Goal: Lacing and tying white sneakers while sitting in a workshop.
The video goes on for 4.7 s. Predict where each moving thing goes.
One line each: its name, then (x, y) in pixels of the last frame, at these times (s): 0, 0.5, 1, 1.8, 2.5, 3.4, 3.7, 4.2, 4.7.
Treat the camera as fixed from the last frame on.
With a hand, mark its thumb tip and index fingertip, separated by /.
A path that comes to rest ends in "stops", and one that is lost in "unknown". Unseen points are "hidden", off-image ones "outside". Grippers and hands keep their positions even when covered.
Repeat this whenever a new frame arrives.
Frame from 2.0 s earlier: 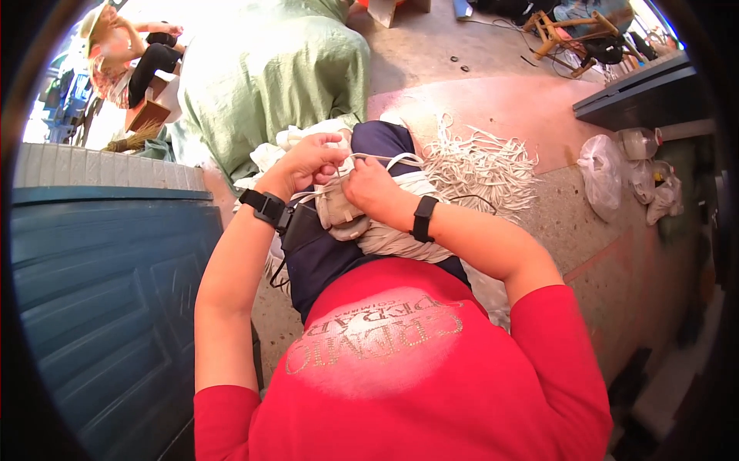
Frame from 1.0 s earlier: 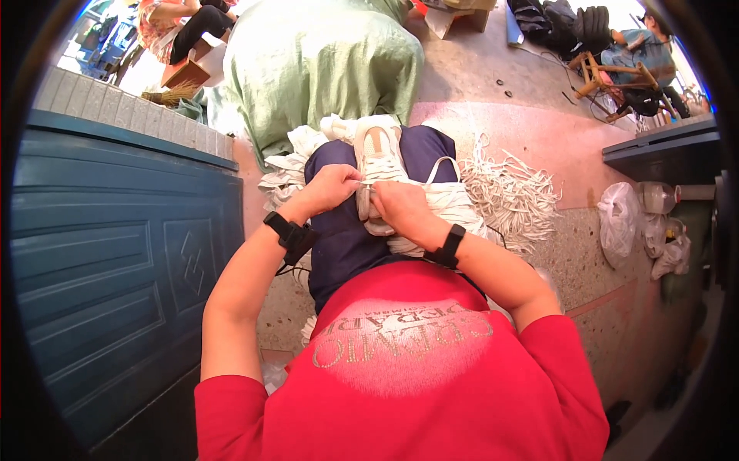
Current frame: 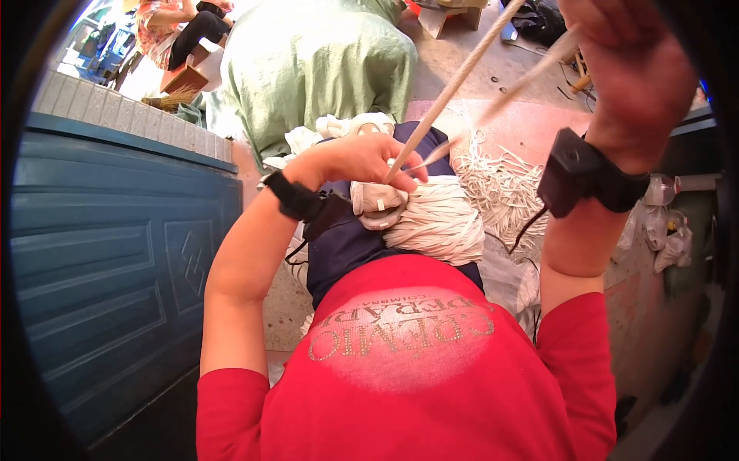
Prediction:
white sneaker upper: (376, 184) (377, 172) (377, 172) (374, 168) (361, 153) (367, 146) (381, 172) (373, 170) (372, 168)
white shoelace: (421, 133) (377, 171) (374, 171) (374, 170) (395, 161) (384, 140) (499, 168) (370, 171) (372, 171)
left hand: (409, 181)/(422, 166) (199, 133)/(207, 136) (344, 190)/(341, 194) (364, 198)/(355, 191) (357, 180)/(353, 178) (358, 166)/(365, 151) (383, 161)/(384, 156) (348, 172)/(352, 162) (332, 174)/(337, 164)

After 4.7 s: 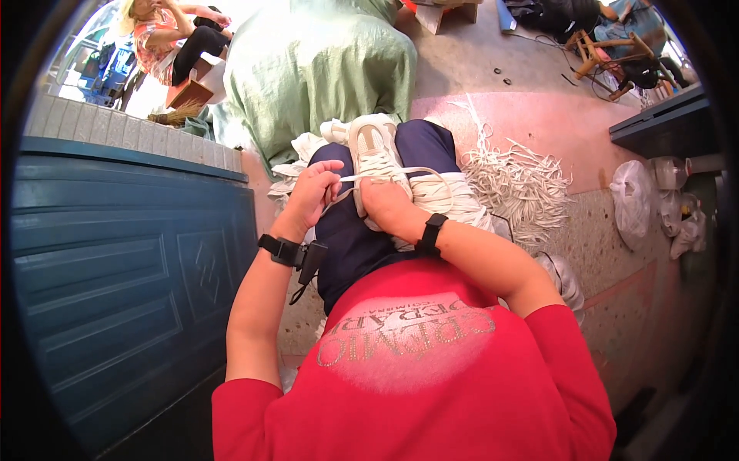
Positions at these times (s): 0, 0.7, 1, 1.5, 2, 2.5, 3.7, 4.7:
white sneaker upper: (378, 169) (384, 187) (379, 174) (379, 174) (379, 174) (379, 173) (363, 164) (363, 164)
white shoelace: (376, 172) (390, 159) (381, 168) (379, 176) (379, 177) (378, 173) (374, 156) (330, 184)
strung bundle of white shoe uppers: (291, 173) (291, 173) (291, 173) (291, 173) (291, 173) (291, 173) (291, 173) (282, 209)
left hand: (336, 177)/(341, 167) (399, 180)/(406, 168) (242, 125)/(250, 131) (320, 180)/(327, 184) (350, 200)/(348, 200) (357, 196)/(353, 199) (376, 160)/(375, 160) (322, 243)/(315, 252)
right hand: (371, 199)/(372, 192) outside/(475, 54) (523, 23)/(524, 30) (418, 195)/(417, 192) (415, 180)/(414, 177) (411, 183)/(410, 178) (389, 161)/(395, 160) (435, 171)/(434, 168)

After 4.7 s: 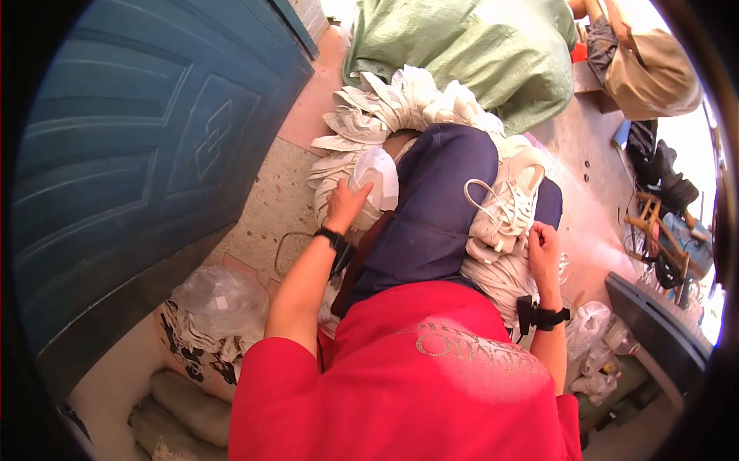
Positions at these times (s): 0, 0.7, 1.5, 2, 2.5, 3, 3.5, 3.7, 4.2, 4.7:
white sneaker upper: (372, 179) (357, 148) (428, 199) (425, 191) (453, 166) (482, 175) (517, 222) (519, 226) (516, 227) (512, 224)
strung bundle of white shoe uppers: (364, 133) (345, 137) (339, 152) (353, 159) (346, 163) (372, 156) (397, 148) (408, 167) stops
left hand: (365, 189)/(347, 189) (307, 187)/(308, 176) (374, 206)/(376, 183) (326, 177)/(329, 165) (377, 189)/(377, 171) (364, 149)/(345, 159) (459, 212)/(433, 212) (464, 249)/(455, 228) (488, 247)/(472, 223) (480, 249)/(465, 235)
right hand: (532, 232)/(532, 228) (479, 196)/(469, 192) (444, 195)/(423, 191) (421, 231)/(419, 222) (492, 188)/(479, 160) (513, 204)/(502, 178) (541, 243)/(526, 223) (536, 248)/(524, 222) (538, 249)/(529, 226) (506, 267)/(513, 255)

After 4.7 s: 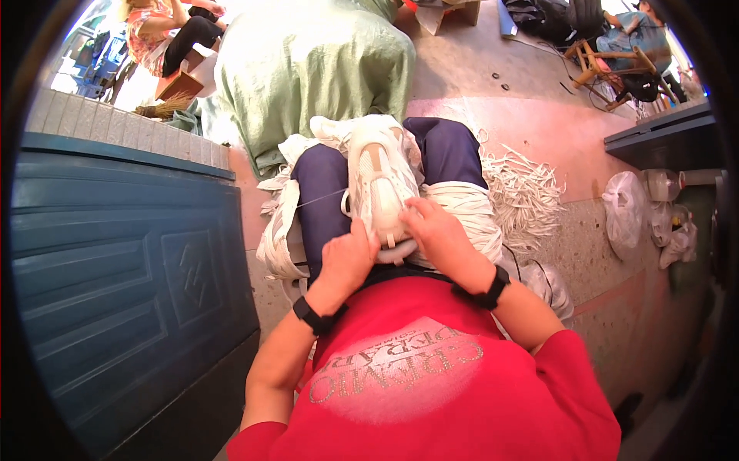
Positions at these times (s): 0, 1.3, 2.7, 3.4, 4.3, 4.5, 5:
left hand: (375, 231)/(357, 231) (349, 164)/(342, 166) (366, 154)/(370, 162) (361, 149)/(368, 154) (362, 152)/(369, 158) (363, 154)/(370, 157) (364, 166)/(368, 158)
right hand: (411, 228)/(405, 214) (407, 230)/(396, 205) (393, 162)/(393, 156) (390, 160)/(394, 157) unknown

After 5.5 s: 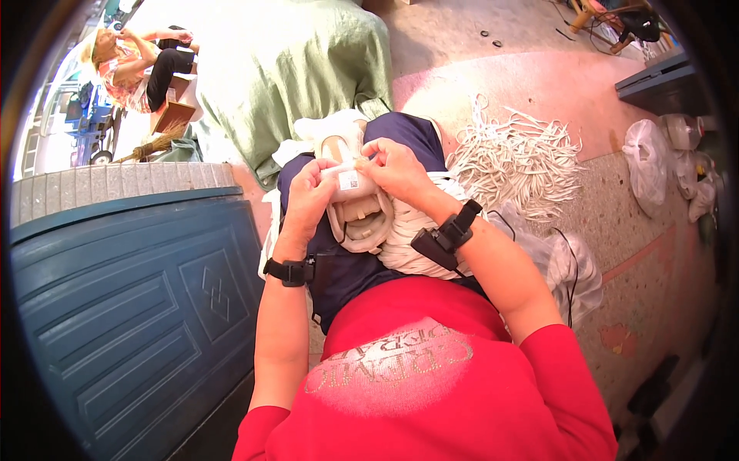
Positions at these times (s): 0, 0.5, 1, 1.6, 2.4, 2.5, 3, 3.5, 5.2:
white sneaker upper: (354, 189) (352, 188) (353, 188) (346, 175) (352, 187) (352, 187) (352, 187) (352, 187) (359, 190)
white shoelace: hidden hidden hidden hidden hidden hidden (412, 231) (407, 228) (349, 166)
left hand: (336, 181)/(340, 165) (333, 181)/(339, 167) (334, 184)/(338, 168) (364, 213)/(368, 188) (349, 240)/(349, 219) (313, 231)/(309, 214) (406, 245)/(404, 238) (402, 242)/(400, 238) (347, 183)/(338, 172)
right hand: (359, 166)/(367, 158) (359, 167)/(366, 161) (358, 167)/(366, 160) (383, 209)/(374, 177) (428, 234)/(425, 232) (426, 247)/(420, 240) (430, 238)/(431, 231) (431, 239)/(421, 233) (362, 163)/(369, 165)

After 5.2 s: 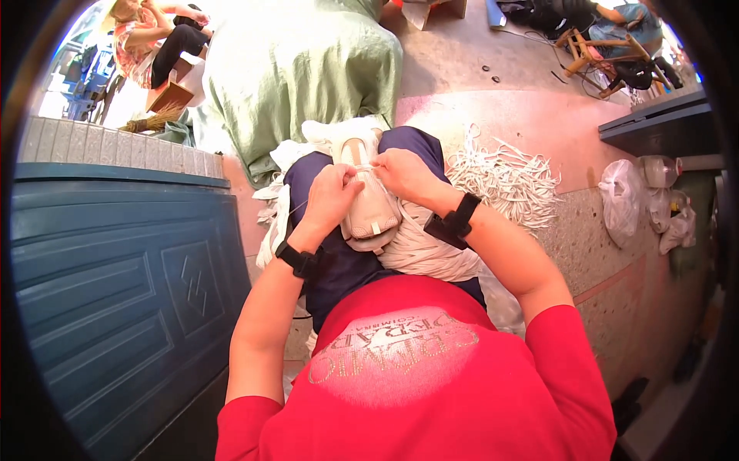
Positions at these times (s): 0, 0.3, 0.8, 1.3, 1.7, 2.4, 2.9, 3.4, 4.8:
white sneaker upper: (366, 194) (367, 195) (365, 197) (362, 201) (360, 191) (377, 178) (364, 194) stops
white shoelace: (363, 168) (363, 169) (357, 174) (352, 174) (350, 162) (462, 194) (539, 222) (466, 234) (368, 157)
left hand: (359, 184)/(350, 173) (359, 186)/(350, 173) (353, 185)/(348, 175) (352, 184)/(346, 180) (338, 176)/(331, 172) outside outside (44, 247)/(49, 260) (350, 165)/(348, 158)
right hand: (376, 167)/(380, 170) (376, 171)/(379, 171) (364, 175)/(369, 177) (361, 168)/(359, 158) (363, 176)/(359, 157) (384, 213)/(378, 198) (682, 329)/(679, 334) (709, 272)/(711, 253) (375, 171)/(376, 163)

